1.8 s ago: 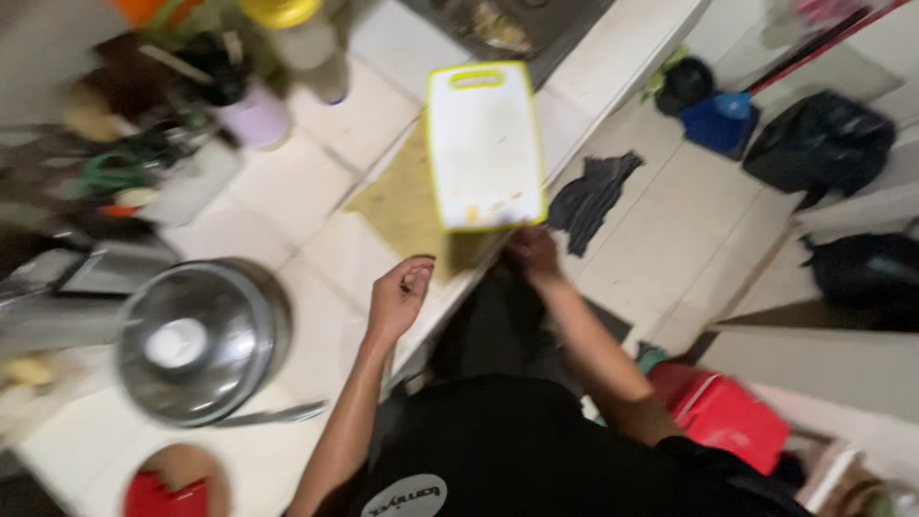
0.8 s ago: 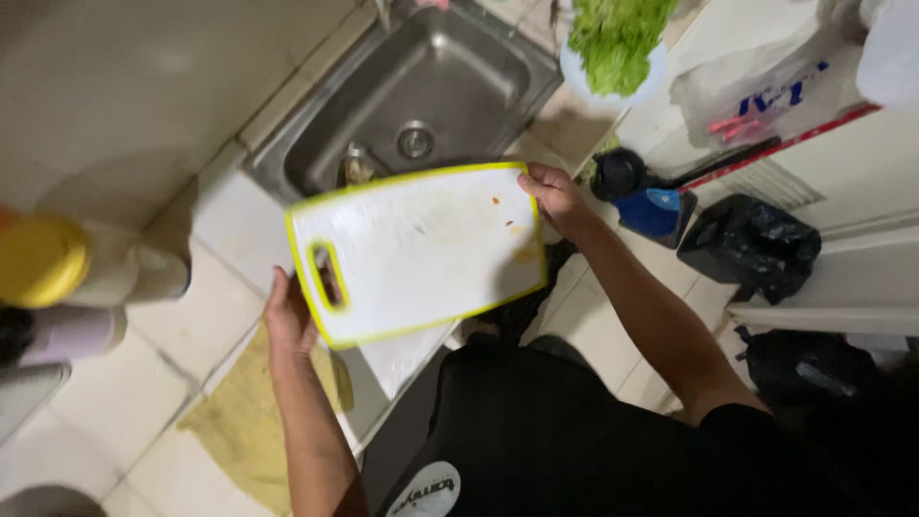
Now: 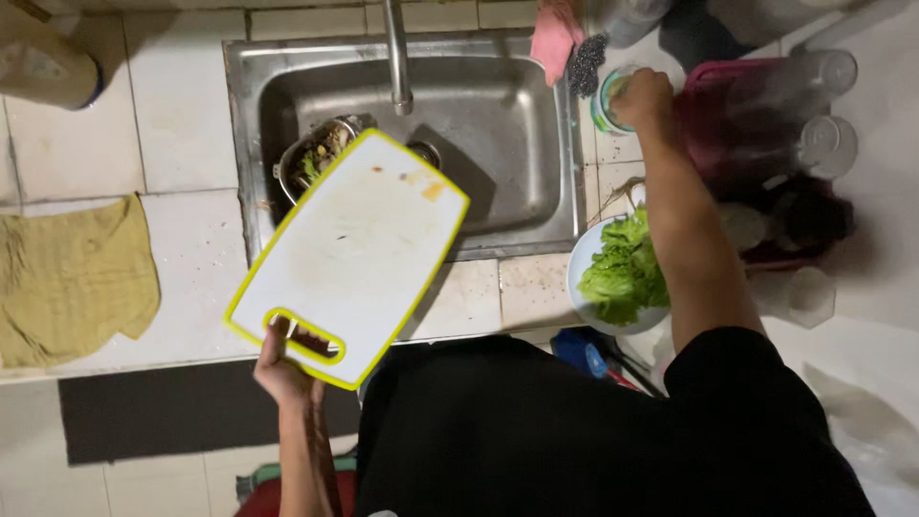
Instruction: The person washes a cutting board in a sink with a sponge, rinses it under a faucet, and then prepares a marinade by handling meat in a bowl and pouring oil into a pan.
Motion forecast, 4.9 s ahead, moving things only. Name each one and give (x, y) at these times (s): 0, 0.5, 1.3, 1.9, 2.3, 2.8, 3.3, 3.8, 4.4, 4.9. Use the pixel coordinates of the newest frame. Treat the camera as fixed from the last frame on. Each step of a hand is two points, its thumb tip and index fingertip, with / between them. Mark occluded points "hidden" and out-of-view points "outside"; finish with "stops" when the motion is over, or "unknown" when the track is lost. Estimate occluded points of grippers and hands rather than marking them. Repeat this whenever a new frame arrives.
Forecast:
white cutting board with yellow-green rim: (349, 256) (356, 201) (241, 278) (243, 283) (293, 264) (321, 225) (299, 229) (298, 229) (320, 216) (303, 220)
yellow-green sponge: (617, 98) (534, 99) (252, 247) (230, 258) (313, 162) (265, 249) (378, 173) (391, 164) (302, 281) (425, 134)
left hand: (264, 321)/(289, 310) (282, 269)/(308, 264) (201, 326)/(235, 305) (193, 329)/(228, 303) (230, 299)/(271, 286) (241, 250)/(271, 237) (226, 261)/(260, 256) (214, 273)/(249, 272) (241, 263)/(267, 247) (227, 262)/(260, 261)
right hand: (618, 83)/(634, 79) (559, 98)/(559, 96) (276, 261)/(244, 239) (242, 266)/(224, 245) (310, 158)/(294, 134) (282, 255)/(241, 231) (383, 186)/(366, 149) (401, 136)/(410, 120) (316, 279)/(296, 246) (430, 152)/(426, 110)

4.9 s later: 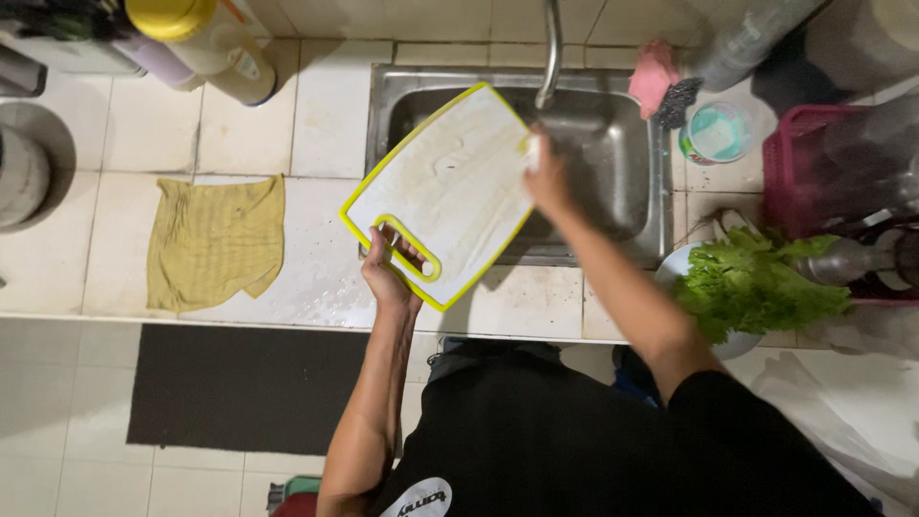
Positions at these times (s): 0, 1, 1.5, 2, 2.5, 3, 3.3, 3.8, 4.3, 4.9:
white cutting board with yellow-green rim: (442, 194) (486, 180) (483, 187) (479, 194) (502, 214) (494, 193) (513, 191) (513, 196) (485, 187) (466, 179)
yellow-green sponge: (530, 151) (434, 231) (439, 239) (557, 136) (486, 143) (488, 208) (549, 170) (720, 118) (718, 129) (718, 129)
left hand: (370, 226)/(394, 230) (408, 201)/(435, 190) (415, 198)/(433, 205) (408, 226)/(435, 240) (413, 226)/(436, 241) (413, 206)/(437, 219) (427, 209)/(449, 222) (417, 233)/(443, 240) (389, 223)/(412, 231) (376, 202)/(404, 206)
right hand: (531, 167)/(534, 130) (442, 248)/(429, 204) (454, 261)/(435, 220) (555, 148)/(565, 111) (497, 160)/(489, 122) (500, 226)/(500, 184) (556, 187)/(557, 148) (717, 135)/(741, 105) outside (576, 24)/outside

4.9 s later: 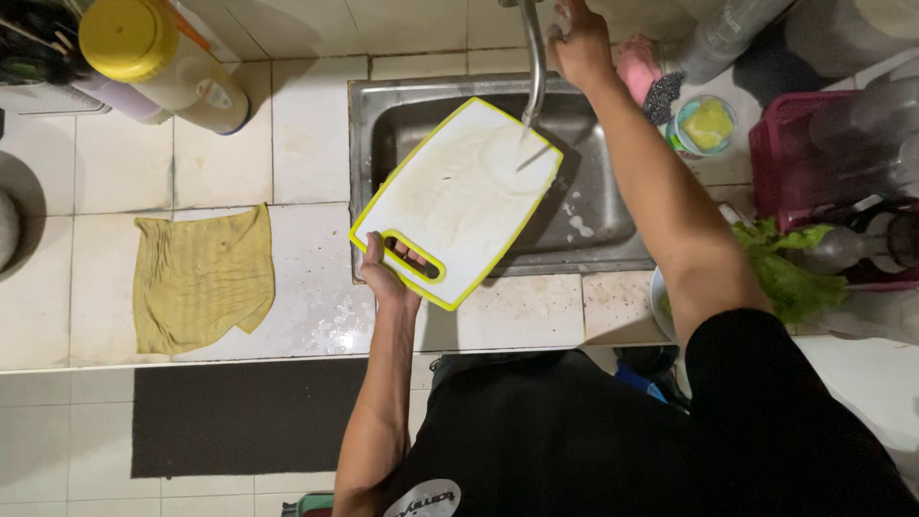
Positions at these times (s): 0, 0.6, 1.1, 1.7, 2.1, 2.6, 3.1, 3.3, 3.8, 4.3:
white cutting board with yellow-green rim: (457, 201) (462, 196) (457, 203) (482, 178) (556, 146) (552, 145) (557, 143) (525, 155) (513, 189) (484, 194)
left hand: (367, 233)/(396, 234) (377, 227)/(402, 236) (381, 230)/(404, 234) (387, 196)/(409, 205) (449, 158)/(449, 163) (503, 157)/(483, 147) (463, 173)/(434, 170) (434, 166)/(453, 160) (442, 203)/(452, 197) (416, 213)/(427, 207)
right hand: (555, 32)/outside (509, 128)/(526, 106) (454, 195)/(463, 163) (582, 133)/(569, 132) (669, 123)/(651, 126) (639, 136)/(629, 140) (668, 146)/(658, 139) (631, 167)/(621, 160) (473, 191)/(491, 166) (519, 153)/(528, 133)

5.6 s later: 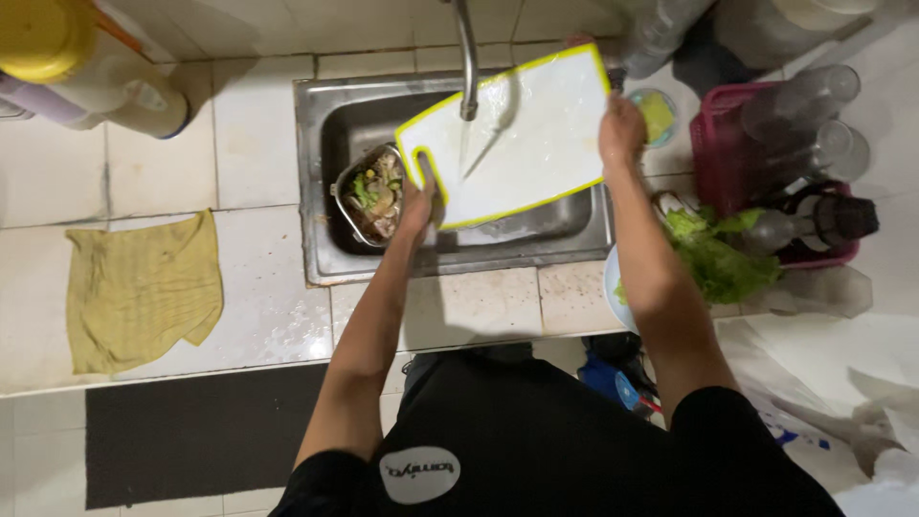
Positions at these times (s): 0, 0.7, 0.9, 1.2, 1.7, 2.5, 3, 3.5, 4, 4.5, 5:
white cutting board with yellow-green rim: (505, 138) (482, 170) (458, 164) (416, 159) (381, 188) (291, 274) (214, 249) (224, 178) outside outside outside
left hand: (426, 167)/(429, 190) (381, 184)/(400, 162) (381, 190)/(391, 164) (355, 208)/(353, 178) (339, 249)/(326, 226) (291, 275)/(279, 271) (243, 327)/(224, 285) (191, 339)/(223, 303) (121, 296)/(155, 273) (108, 266)/(140, 253) (89, 293)/(119, 279)
right hand: (613, 95)/(606, 105) (575, 165)/(567, 161) (549, 157)/(545, 160) (511, 145)/(504, 153) (469, 26)/(468, 45) (394, 273)/(354, 255) (280, 247)/(283, 234) (308, 189)/(312, 178) outside outside outside

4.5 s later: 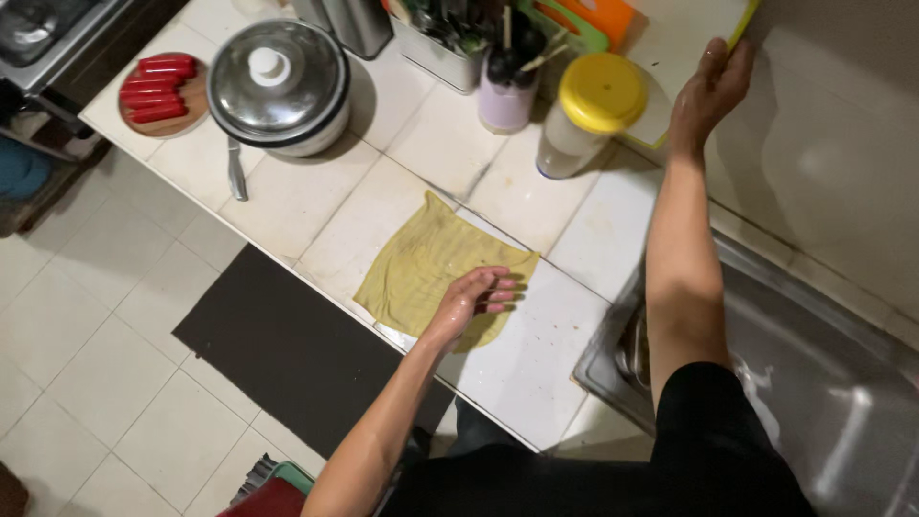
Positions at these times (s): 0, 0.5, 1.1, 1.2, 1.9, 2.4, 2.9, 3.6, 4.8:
white cutting board with yellow-green rim: (682, 50) outside outside outside hidden hidden hidden hidden hidden
left hand: (489, 271)/(507, 273) (444, 272)/(464, 272) (504, 244)/(521, 246) (495, 248)/(512, 249) (266, 298)/(288, 294) (411, 396)/(434, 366) (658, 481)/(675, 464) (828, 417)/(821, 401) (802, 398)/(826, 389)
right hand: (721, 43)/(712, 54) (651, 48)/(640, 39) (608, 12)/(611, 16) (605, 10)/(607, 14) (435, 196)/(415, 219) (533, 306)/(511, 300) (803, 405)/(789, 393) (900, 296)/(898, 279) (805, 306)/(794, 300)

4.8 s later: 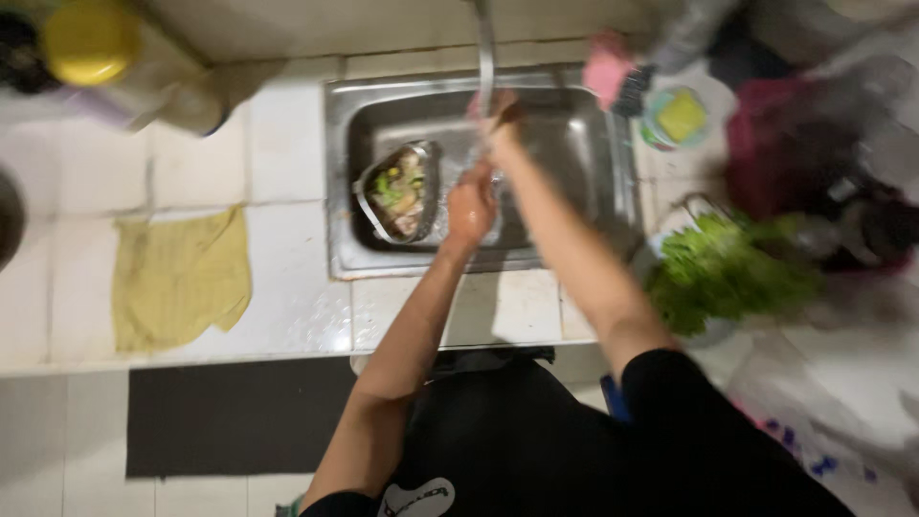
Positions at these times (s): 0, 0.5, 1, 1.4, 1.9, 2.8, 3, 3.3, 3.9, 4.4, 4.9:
steel lid with white knob: outside outside outside outside outside outside outside outside (72, 265) (38, 266) outside
left hand: (483, 181)/(492, 162) (463, 199)/(459, 183) (357, 273)/(331, 235) (160, 427)/(139, 410) outside outside outside outside outside outside outside
right hand: (484, 101)/(475, 102) (484, 81)/(490, 65) (427, 179)/(434, 161) (257, 324)/(262, 297) outside outside outside outside (83, 262)/(94, 240) (66, 247)/(67, 228) outside

